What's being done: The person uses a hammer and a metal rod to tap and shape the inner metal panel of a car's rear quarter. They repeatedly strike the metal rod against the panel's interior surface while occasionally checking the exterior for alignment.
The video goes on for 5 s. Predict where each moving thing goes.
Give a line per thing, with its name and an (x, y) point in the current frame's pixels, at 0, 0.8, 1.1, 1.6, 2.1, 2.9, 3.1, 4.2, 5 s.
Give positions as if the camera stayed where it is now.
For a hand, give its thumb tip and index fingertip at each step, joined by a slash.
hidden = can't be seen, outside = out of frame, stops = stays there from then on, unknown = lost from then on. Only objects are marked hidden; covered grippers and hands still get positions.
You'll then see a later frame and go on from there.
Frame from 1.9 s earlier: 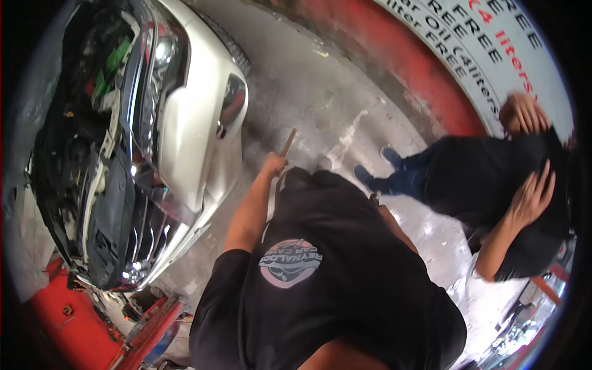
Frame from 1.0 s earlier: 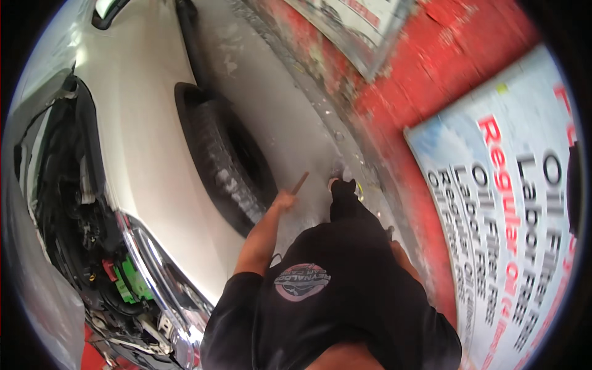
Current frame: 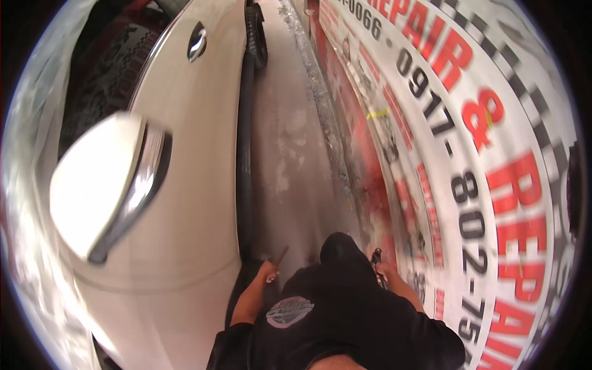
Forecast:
ball-peen hammer: (380, 272) (340, 105) (335, 77) (314, 34) (296, 16) (290, 1) (288, 0) outside outside
left hand: (277, 272)/(277, 274) (268, 147)/(267, 149) (259, 117)/(258, 120) (260, 73)/(258, 76) (258, 39)/(256, 41) outside (248, 4)/(247, 5) (258, 1)/(257, 3) outside
right hand: (373, 268)/(373, 271) (329, 103)/(332, 103) (325, 77)/(326, 78) (307, 35)/(309, 35) (290, 17)/(292, 17) (285, 2)/(287, 2) (283, 1)/(285, 1) outside outside

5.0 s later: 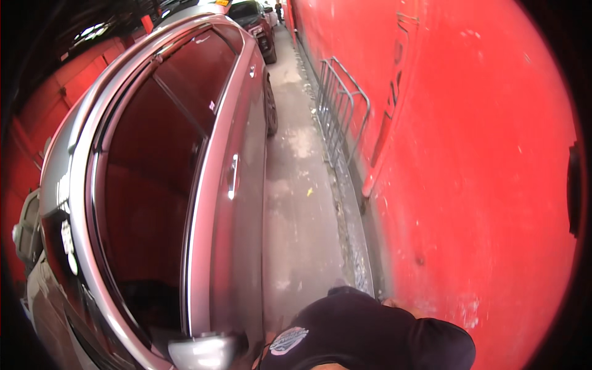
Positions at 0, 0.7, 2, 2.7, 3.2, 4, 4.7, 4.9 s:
steel chisel rod: hidden (272, 195) (291, 54) (287, 47) (274, 42) (243, 46) (230, 33) (228, 29)
ball-peen hammer: (381, 304) (357, 187) (301, 57) (291, 45) (278, 39) (269, 45) (252, 45) (249, 43)
left hand: (283, 323)/(280, 326) (274, 202)/(271, 205) (287, 58)/(285, 61) (286, 52)/(285, 53) (277, 43)/(277, 43) (243, 45)/(244, 46) (231, 33)/(231, 33) (229, 28)/(229, 29)
right hand: (379, 309)/(382, 311) (349, 187)/(351, 189) (297, 51)/(297, 55) (287, 42)/(288, 44) (273, 38)/(273, 39) (266, 46)/(266, 47) (251, 46)/(251, 46) (247, 44)/(248, 45)

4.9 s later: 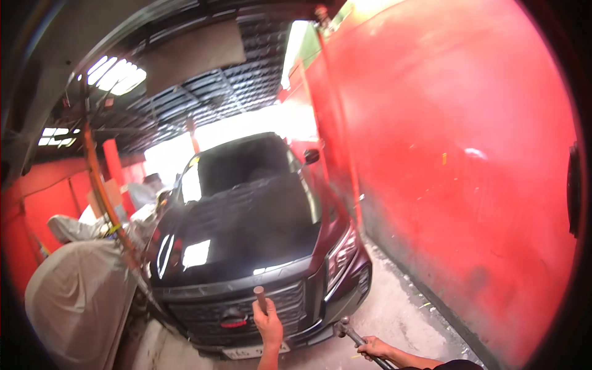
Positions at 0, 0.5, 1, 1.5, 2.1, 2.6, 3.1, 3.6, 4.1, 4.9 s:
steel chisel rod: (263, 304) (287, 283) (390, 350) (402, 253) (374, 139) (395, 55) (382, 41) (419, 17) outside outside
ball-peen hammer: (363, 344) (380, 327) (438, 338) outside (433, 337) (474, 283) (496, 287) (539, 316) (528, 332) outside
left hand: (269, 303)/(269, 302) (301, 278)/(298, 280) (385, 330)/(400, 328) (377, 362)/(391, 366) (394, 289)/(397, 282) (409, 203)/(412, 198) (429, 171)/(482, 151) (455, 194)/(499, 149) (526, 141)/(494, 124) (412, 80)/(320, 56)
right hand: (357, 350)/(356, 350) (371, 338)/(371, 330) (411, 346)/(417, 338) outside/(418, 363) (380, 352)/(396, 311) (416, 304)/(405, 257) (434, 305)/(403, 246) (473, 338)/(462, 224) (496, 334)/(500, 284) outside

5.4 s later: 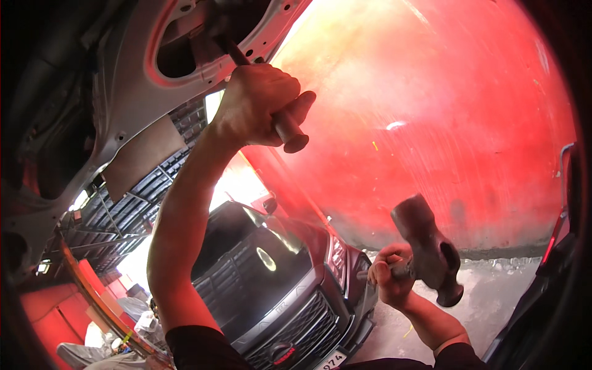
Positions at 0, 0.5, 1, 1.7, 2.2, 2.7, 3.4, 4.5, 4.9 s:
steel chisel rod: (261, 91) (262, 92) (262, 93) (267, 90) (268, 87) (275, 81) (284, 92) (266, 71) (265, 71)
ball-peen hammer: (412, 266) (400, 277) (389, 263) (360, 232) (347, 197) (425, 318) (375, 255) (414, 270) (405, 276)
left hand: (294, 99)/(273, 107) (293, 103)/(272, 110) (292, 107)/(273, 112) (294, 106)/(282, 108) (297, 97)/(286, 99) (302, 95)/(295, 98) (313, 113)/(305, 117) (300, 78)/(274, 85) (295, 88)/(274, 90)
right hand: (377, 263)/(384, 254) (358, 272)/(363, 257) (340, 247)/(347, 256) (335, 223)/(339, 219) (314, 195)/(322, 198) (420, 302)/(417, 290) (354, 249)/(355, 240) (374, 269)/(382, 264) (373, 273)/(376, 270)

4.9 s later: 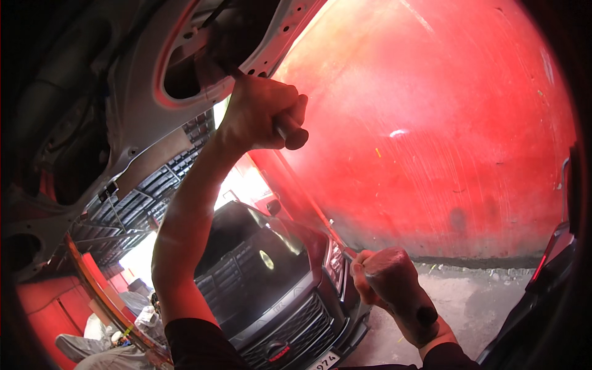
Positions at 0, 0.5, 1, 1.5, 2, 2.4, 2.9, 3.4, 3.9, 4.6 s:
steel chisel rod: (262, 100) (261, 101) (264, 99) (274, 107) (272, 99) (260, 96) (249, 106) (260, 101) (258, 101) (262, 95)
ball-peen hammer: (390, 285) (348, 198) (432, 334) (378, 263) (407, 276) (410, 272) (393, 294) (390, 298) (364, 220) (398, 253)
left hand: (289, 116)/(270, 119) (293, 111)/(283, 116) (291, 110)/(286, 113) (309, 130)/(295, 130) (294, 105)/(283, 113) (286, 98)/(269, 108) (278, 106)/(252, 116) (290, 110)/(263, 115) (295, 102)/(266, 113) (292, 91)/(276, 101)
right hand: (361, 281)/(363, 278) (321, 207)/(328, 211) (427, 310)/(418, 301) (361, 252)/(364, 254) (377, 266)/(381, 263) (382, 266)/(387, 262) (371, 286)/(372, 283) (356, 276)/(360, 283) (331, 212)/(335, 214) (380, 224)/(381, 228)

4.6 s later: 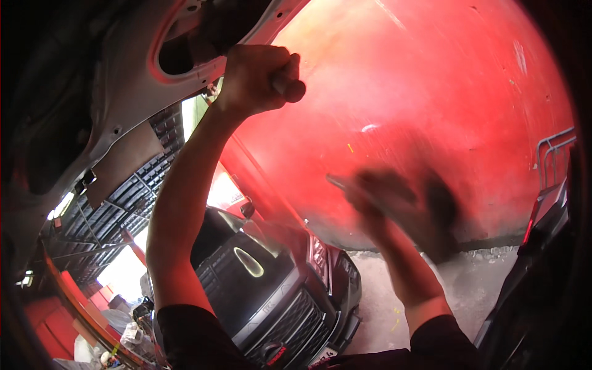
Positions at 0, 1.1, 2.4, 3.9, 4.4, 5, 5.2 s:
steel chisel rod: (260, 70) (281, 75) (264, 78) (273, 76) (278, 68) (275, 66) (274, 67)
ball-peen hammer: (407, 213) (412, 248) (371, 272) (394, 248) (384, 262) (399, 258) (430, 274)
left hand: (290, 67)/(274, 75) (308, 87)/(294, 91) (285, 92)/(276, 91) (299, 93)/(294, 92) (299, 79)/(292, 80) (290, 70)/(282, 77) (286, 74)/(284, 78)
right hand: (386, 187)/(387, 191) (382, 248)/(386, 250) (353, 258)/(352, 261) (368, 237)/(362, 235) (360, 255)/(360, 253) (358, 247)/(363, 249) (398, 242)/(407, 252)

